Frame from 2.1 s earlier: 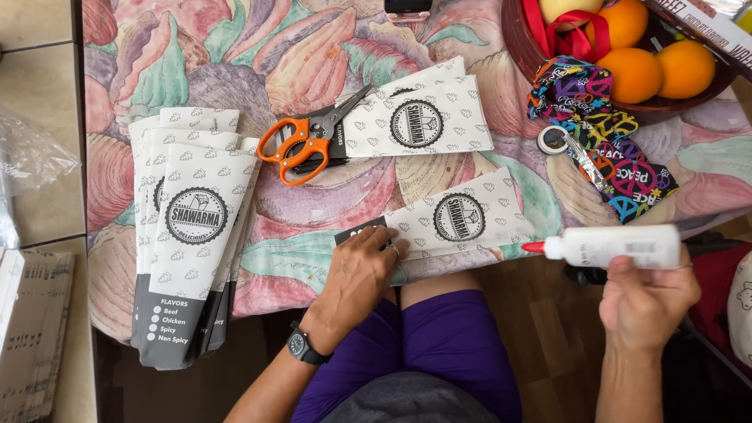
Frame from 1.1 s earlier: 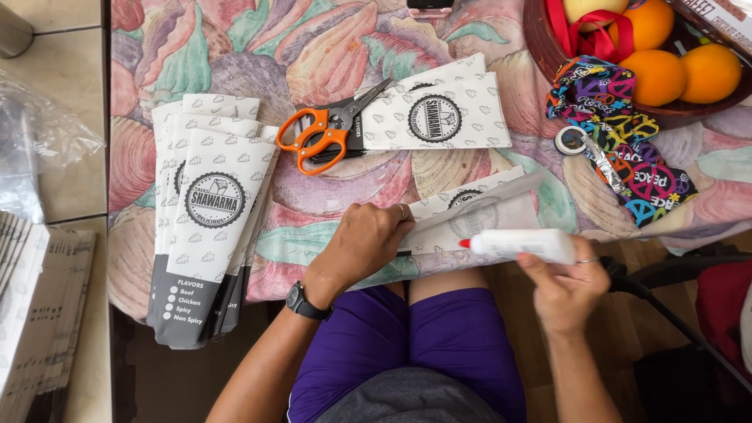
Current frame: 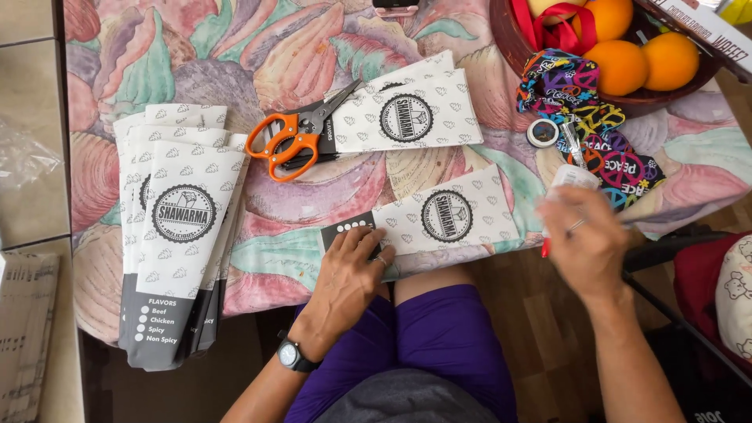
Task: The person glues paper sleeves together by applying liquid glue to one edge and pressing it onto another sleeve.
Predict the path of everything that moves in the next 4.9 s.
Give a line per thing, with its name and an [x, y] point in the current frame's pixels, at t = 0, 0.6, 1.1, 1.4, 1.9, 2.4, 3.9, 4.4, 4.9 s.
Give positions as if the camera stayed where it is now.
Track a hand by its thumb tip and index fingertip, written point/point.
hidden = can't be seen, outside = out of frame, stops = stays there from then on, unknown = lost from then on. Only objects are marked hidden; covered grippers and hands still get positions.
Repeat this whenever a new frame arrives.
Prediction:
shawarma paper sleeve: [423, 221] [415, 226] [414, 227] [415, 226] [415, 227] [415, 230] [166, 227] [165, 236] [165, 236]
left hand: [377, 259]/[390, 246] [375, 261]/[378, 258] [385, 280]/[386, 254] [394, 255]/[387, 248] [363, 259]/[327, 214] [363, 261]/[318, 217] [162, 243]/[112, 233] [240, 218]/[212, 207] [340, 231]/[333, 220]
right hand: [545, 203]/[550, 194] [482, 247]/[479, 251] [431, 249]/[435, 198] [448, 254]/[463, 189] [443, 263]/[465, 187] [458, 252]/[484, 180] unknown

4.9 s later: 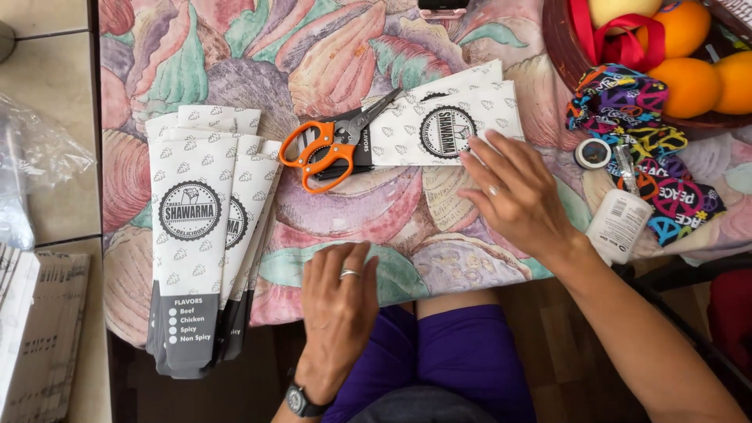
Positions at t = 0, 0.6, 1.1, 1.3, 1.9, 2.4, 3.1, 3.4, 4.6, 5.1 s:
white glue bottle with red tip: [617, 228] [617, 228] [617, 228] [617, 228] [617, 228] [617, 228] [617, 228] [617, 228] [574, 264] [567, 265]
shawarma paper sleeve: [432, 133] [461, 159] [473, 164] [488, 185] [445, 252] [444, 250] [437, 245] stops
left hand: [372, 255]/[366, 243] [392, 271]/[389, 256] [351, 178]/[378, 152] [353, 173]/[376, 147] [382, 201]/[402, 174] [415, 281]/[411, 275] [407, 284]/[405, 282] [404, 287]/[402, 286] [394, 266]/[379, 270] [390, 264]/[382, 265]
right hand: [458, 185]/[460, 160] [501, 177]/[487, 187] [518, 186]/[510, 192] [536, 212]/[527, 215] [485, 285]/[488, 267] [515, 273]/[511, 273] [512, 261]/[506, 264] [510, 271]/[506, 272] [566, 273]/[598, 256] [556, 274]/[589, 259]

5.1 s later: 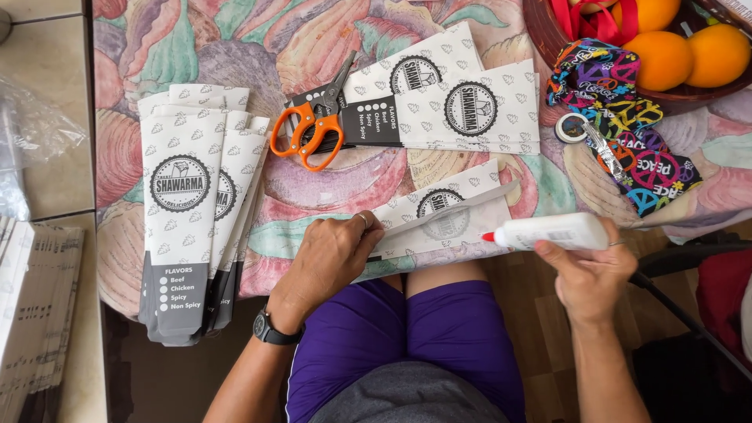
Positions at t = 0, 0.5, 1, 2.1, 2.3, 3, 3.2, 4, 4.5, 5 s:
white glue bottle with red tip: [550, 233] [414, 252] [481, 223] [580, 193] stops
left hand: [377, 231]/[370, 233] [372, 216]/[368, 219] [378, 235]/[373, 235] [387, 258]/[390, 256] [388, 259]/[392, 255] [374, 267]/[378, 258] [364, 268]/[372, 257] [372, 266]/[376, 259] [369, 269]/[376, 262] [406, 248]/[398, 247]
right hand: [540, 242]/[571, 226] [397, 265]/[419, 246] [466, 233]/[492, 204] [492, 235]/[485, 239] [491, 235]/[485, 240] [433, 241]/[430, 207] [436, 245]/[432, 211] [436, 247]/[432, 208] stops

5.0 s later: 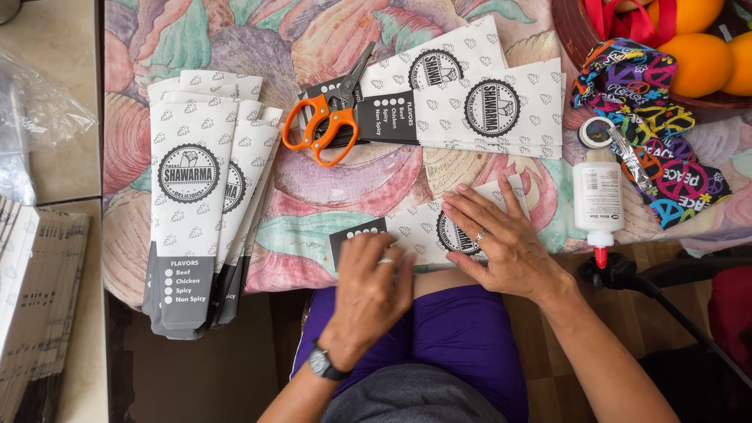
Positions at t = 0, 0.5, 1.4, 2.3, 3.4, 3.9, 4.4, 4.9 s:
shawarma paper sleeve: [432, 230] [439, 230] [436, 232] [205, 189] [190, 205] stops
left hand: [416, 251]/[407, 250] [389, 259]/[357, 211] [411, 276]/[345, 217] [184, 228]/[158, 206] [296, 189]/[295, 179] [317, 194]/[317, 183] [318, 191]/[317, 179] [345, 142]/[321, 112]
right hand: [443, 253]/[441, 207] [465, 273]/[491, 185] [478, 282]/[538, 205] [541, 21]/[557, 2] [485, 25]/[503, 17] unknown

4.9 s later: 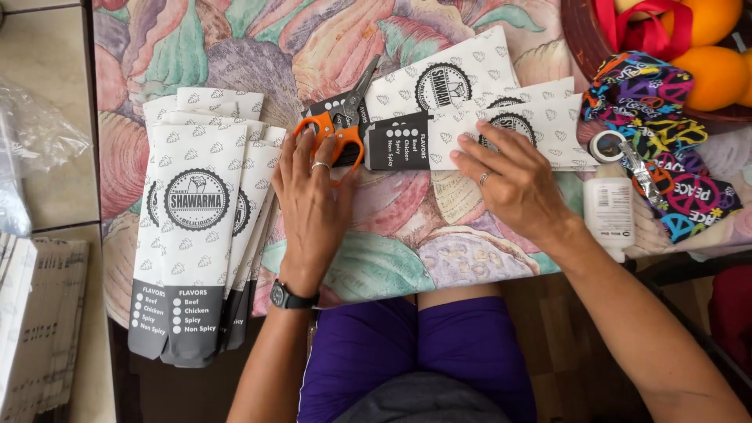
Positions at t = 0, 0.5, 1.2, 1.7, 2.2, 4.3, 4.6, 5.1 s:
white glue bottle with red tip: [610, 215] [610, 215] [613, 220] [659, 268] [642, 243] [580, 184] [607, 196] [650, 251]
shawarma paper sleeve: [470, 142] [463, 237] [458, 239] [457, 242] [456, 241] [457, 225] [461, 227] [468, 231]
left hand: [354, 168]/[330, 139] [408, 240]/[410, 224] [397, 280]/[409, 270] [426, 275]/[416, 261] [420, 276]/[415, 262] [394, 256]/[407, 242] [393, 248]/[406, 248] [407, 246]/[401, 246]
right hand: [466, 170]/[456, 155] [461, 270]/[456, 255] [601, 229]/[634, 200] [658, 276]/[679, 249] [644, 243]/[660, 227] [613, 30]/[627, 34] [608, 216]/[630, 193] [624, 257]/[662, 226]

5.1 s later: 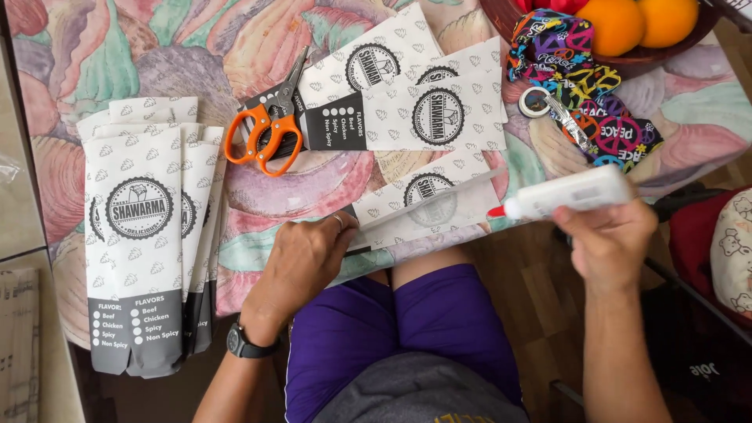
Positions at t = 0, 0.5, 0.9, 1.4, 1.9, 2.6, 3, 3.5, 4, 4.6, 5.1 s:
white glue bottle with red tip: [566, 196] [569, 208] [566, 208] [423, 236] [426, 222] [524, 178] stops
shawarma paper sleeve: [414, 209] [413, 211] [412, 211] [406, 206] [403, 202] [405, 211] [381, 225] stops
left hand: [353, 231]/[348, 232] [350, 231]/[347, 230] [348, 231]/[345, 229] [345, 220]/[343, 218] [350, 232]/[348, 232] [358, 254]/[363, 256] [329, 268]/[338, 267] [336, 275]/[343, 264] [352, 268]/[344, 262] [324, 261]/[288, 226] [329, 272]/[267, 232]
right hand: [560, 210]/[589, 176] [556, 215]/[592, 190] [552, 217]/[589, 193] [422, 245]/[447, 225] [420, 231]/[442, 205] [469, 220]/[458, 226] [442, 236]/[435, 241] [435, 230]/[433, 234] [407, 246]/[409, 182] [412, 249]/[422, 170] [431, 278]/[457, 188]

